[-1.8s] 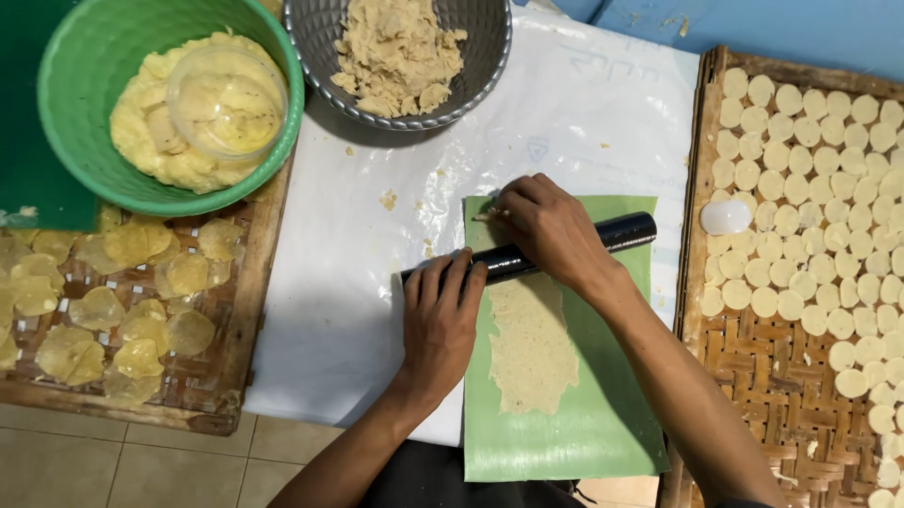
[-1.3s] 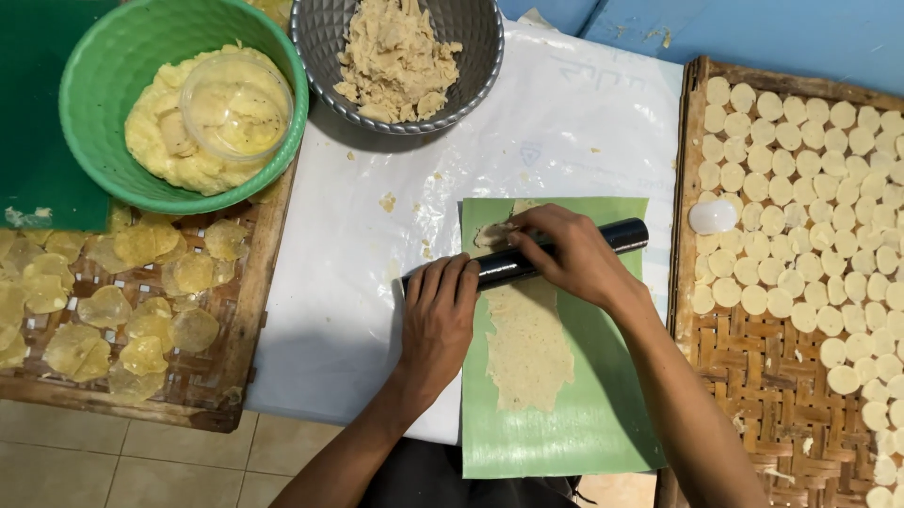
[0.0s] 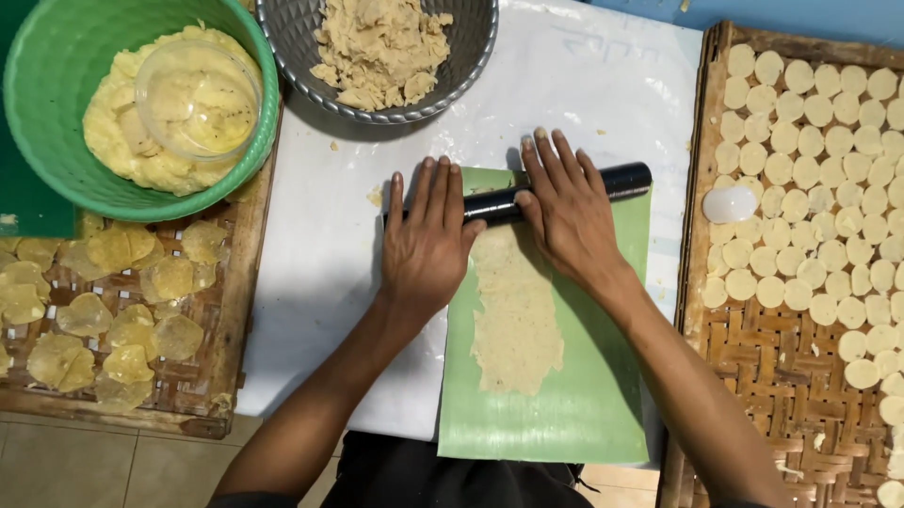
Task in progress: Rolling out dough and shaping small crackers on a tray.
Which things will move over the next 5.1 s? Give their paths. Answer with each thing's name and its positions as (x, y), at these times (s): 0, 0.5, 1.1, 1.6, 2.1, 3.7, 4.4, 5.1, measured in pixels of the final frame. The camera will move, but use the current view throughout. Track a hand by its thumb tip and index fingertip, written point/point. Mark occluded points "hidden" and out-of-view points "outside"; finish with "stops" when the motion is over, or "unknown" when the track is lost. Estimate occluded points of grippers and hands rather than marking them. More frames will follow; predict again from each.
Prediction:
black rolling pin: (518, 202) (511, 198) (513, 186) (533, 209) (502, 208) (465, 128) (465, 133) (461, 141)
light green rolling sheet: (545, 319) (545, 319) (545, 319) (534, 339) (541, 336) stops
left hand: (487, 219)/(458, 167) (486, 198)/(449, 154) (460, 225)/(450, 182) (471, 278)/(445, 230) (465, 252)/(433, 213) (429, 199)/(394, 172) (423, 201)/(392, 181) (429, 209)/(391, 183)
right hand: (515, 194)/(521, 143) (511, 166)/(515, 123) (531, 97)/(527, 66) (602, 193)/(596, 211) (502, 206)/(496, 158) unknown

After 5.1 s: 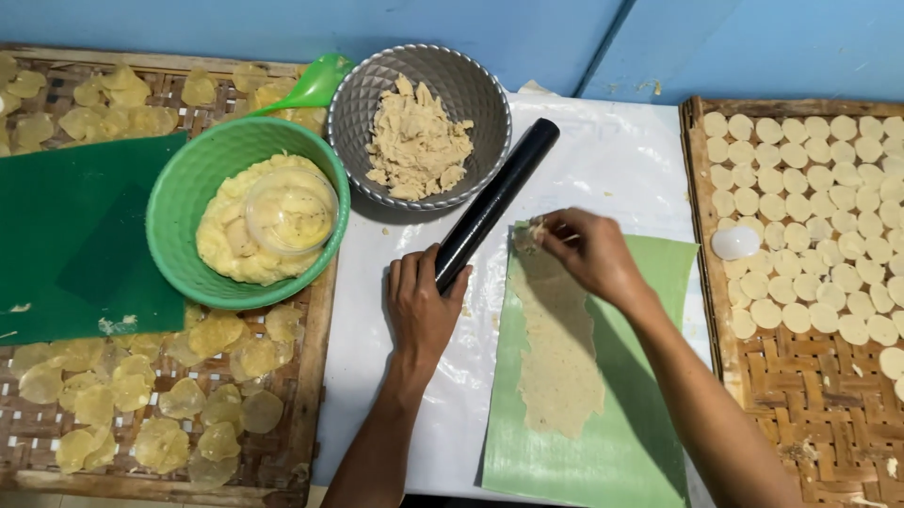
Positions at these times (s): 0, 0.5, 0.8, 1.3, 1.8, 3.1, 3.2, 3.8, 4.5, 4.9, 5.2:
black rolling pin: (490, 209) (502, 214) (520, 220) (514, 240) (519, 273) (520, 222) (534, 215) (536, 265) (536, 249) (537, 260) (540, 238)
small pinch of dough: (534, 231) (531, 248) (539, 248) (527, 263) hidden hidden hidden hidden hidden hidden hidden
left hand: (470, 267)/(437, 249) (474, 277)/(444, 257) (480, 277)/(452, 252) (466, 299)/(440, 266) (472, 304)/(463, 267) (479, 245)/(463, 215) (489, 256)/(473, 224) (505, 264)/(473, 230) (502, 232)/(470, 200) (505, 261)/(479, 222) (503, 244)/(475, 205)
right hand: (541, 240)/(542, 219) (534, 263)/(525, 253) (547, 259)/(545, 250) (588, 242)/(573, 224) (526, 266)/(522, 237) (527, 152)/(536, 128) (545, 172)/(548, 147) (531, 248)/(536, 215) (529, 211)/(536, 174) (536, 223)/(540, 189) (541, 167)/(551, 136)

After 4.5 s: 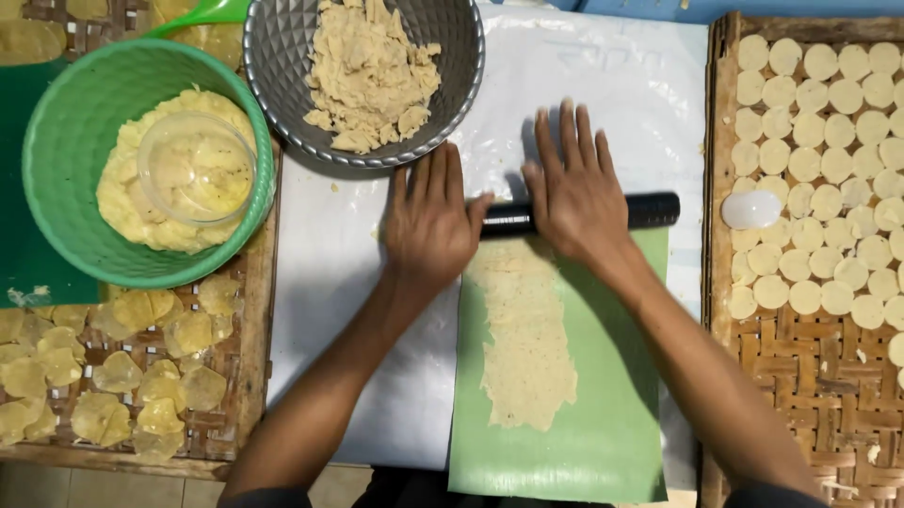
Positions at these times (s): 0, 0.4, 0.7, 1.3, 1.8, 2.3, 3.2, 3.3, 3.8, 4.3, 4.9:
black rolling pin: (531, 217) (532, 231) (538, 203) (525, 168) (510, 140) (499, 137) (508, 148) (507, 149) (521, 157) (547, 280) (553, 217)
left hand: (491, 197)/(454, 150) (493, 232)/(462, 184) (491, 210)/(459, 158) (455, 203)/(428, 174) (431, 180)/(415, 185) (429, 174)/(413, 186) (463, 208)/(431, 171) (463, 208)/(430, 173) (465, 224)/(436, 186) (477, 301)/(476, 261) (514, 232)/(489, 173)
right hand: (527, 170)/(540, 118) (534, 183)/(544, 136) (546, 109)/(564, 64) (570, 132)/(570, 135) (485, 188)/(495, 163) (544, 213)/(549, 199) (534, 280)/(529, 270) (534, 281)/(529, 273) (600, 226)/(601, 186) (582, 266)/(587, 241) (547, 168)/(559, 121)

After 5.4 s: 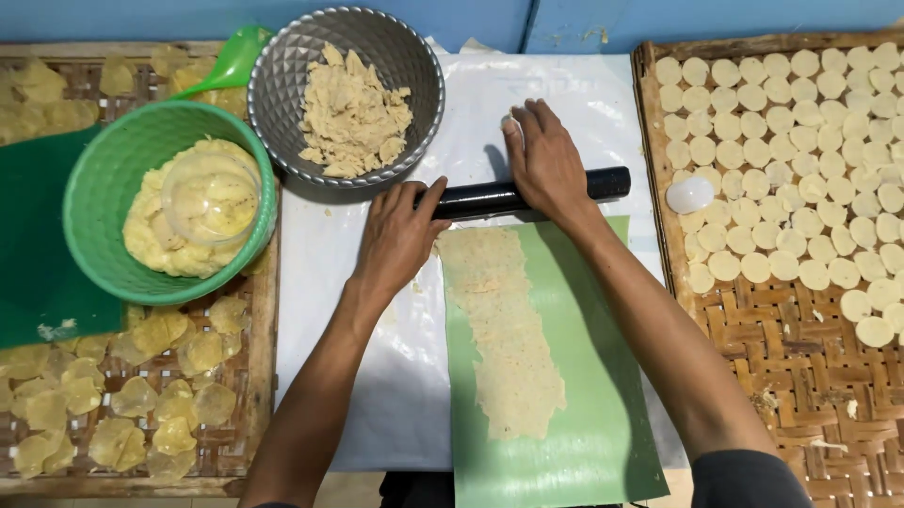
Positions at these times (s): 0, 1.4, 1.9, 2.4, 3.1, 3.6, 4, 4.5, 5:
black rolling pin: (506, 196) (506, 177) (516, 218) (508, 246) (507, 198) (500, 256) (494, 258) (492, 287) (510, 324)
light green rolling sheet: (545, 358) (545, 358) (545, 358) (545, 358) (545, 358) (544, 337) (534, 334) (534, 334) (540, 343)
flattened dough strip: (506, 329) (506, 329) (506, 329) (506, 329) (506, 329) (506, 320) (496, 325) (496, 325) (487, 305)
left hand: (448, 225)/(444, 182) (448, 245)/(442, 238) (458, 281)/(442, 250) (449, 259)/(436, 224) (446, 241)/(429, 201) (429, 287)/(422, 245) (458, 264)/(437, 227) (469, 305)/(437, 251) (443, 352)/(441, 310)
right hand: (507, 126)/(514, 113) (510, 241)/(514, 236) (541, 270)/(527, 248) (518, 227)/(516, 192) (608, 193)/(621, 168) (591, 189)/(596, 177) (505, 198)/(522, 162) (505, 290)/(525, 237) outside/(507, 415)

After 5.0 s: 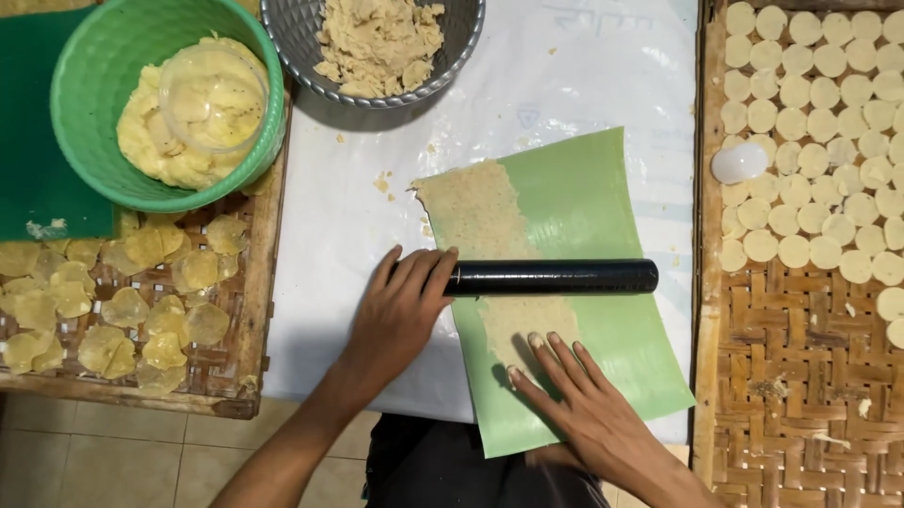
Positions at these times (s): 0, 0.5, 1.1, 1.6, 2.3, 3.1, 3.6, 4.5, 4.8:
black rolling pin: (525, 277) (528, 201) (510, 250) (523, 310) (540, 130) (552, 100) (545, 38) outside outside
light green rolling sheet: (551, 299) (542, 236) (542, 236) (542, 236) (557, 257) (527, 245) (527, 245) (555, 248) (526, 264)
flattened dough strip: (501, 254) (491, 227) (491, 227) (491, 227) (508, 239) (480, 227) (480, 227) (501, 221) (484, 244)
small round lump of dough: hidden hidden hidden hidden hidden hidden (511, 72) (495, 155) (495, 155)
left hand: (451, 298)/(455, 254) (451, 210)/(465, 175) (469, 224)/(445, 175) (464, 342)/(454, 301) (489, 163)/(473, 138) (499, 130)/(482, 95) (481, 118)/(448, 75) (473, 100)/(430, 62) (466, 92)/(423, 59)
right hand: (529, 458)/(512, 368) (539, 306)/(565, 211) (527, 217)/(555, 162) (549, 385)/(558, 314) (561, 405)/(559, 363) outside (554, 89)/(557, 72) (566, 105)/(557, 88) (544, 133)/(532, 116)

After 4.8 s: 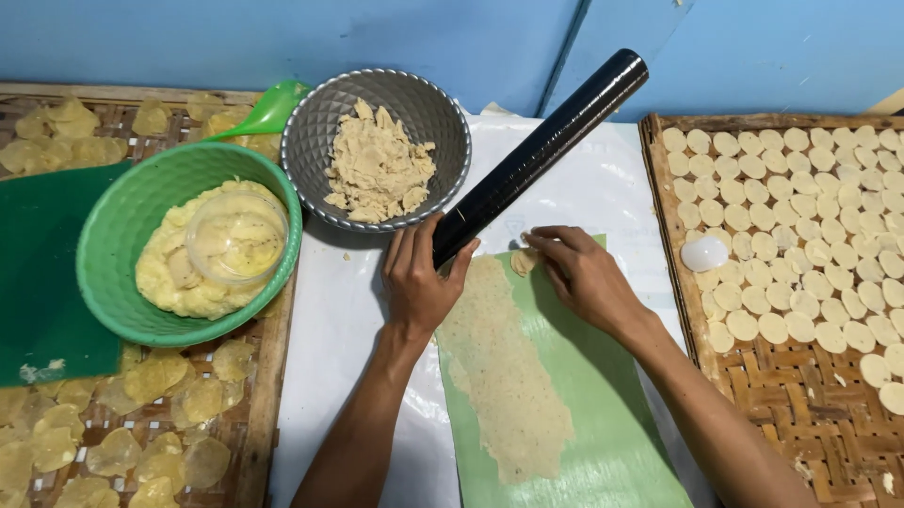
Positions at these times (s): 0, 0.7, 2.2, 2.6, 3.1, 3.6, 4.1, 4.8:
black rolling pin: (533, 164) (545, 188) (521, 302) (514, 306) (498, 278) (498, 250) (514, 292) (532, 341)
light green rolling sheet: (544, 381) (539, 388) (525, 412) stops
flattened dough strip: (503, 364) (500, 372) (497, 384) stops
left hand: (479, 236)/(443, 214) (482, 254)/(449, 226) (475, 343)/(453, 310) (496, 346)/(466, 301) (464, 283)/(428, 248) (470, 292)/(442, 263) (489, 305)/(462, 272) (502, 385)/(496, 345)
right hand: (540, 261)/(528, 248) (579, 260)/(568, 239) (567, 278)/(569, 247) (536, 284)/(532, 242) (500, 220)/(501, 181) (527, 165)/(521, 154) (530, 257)/(534, 218) (574, 363)/(576, 317)

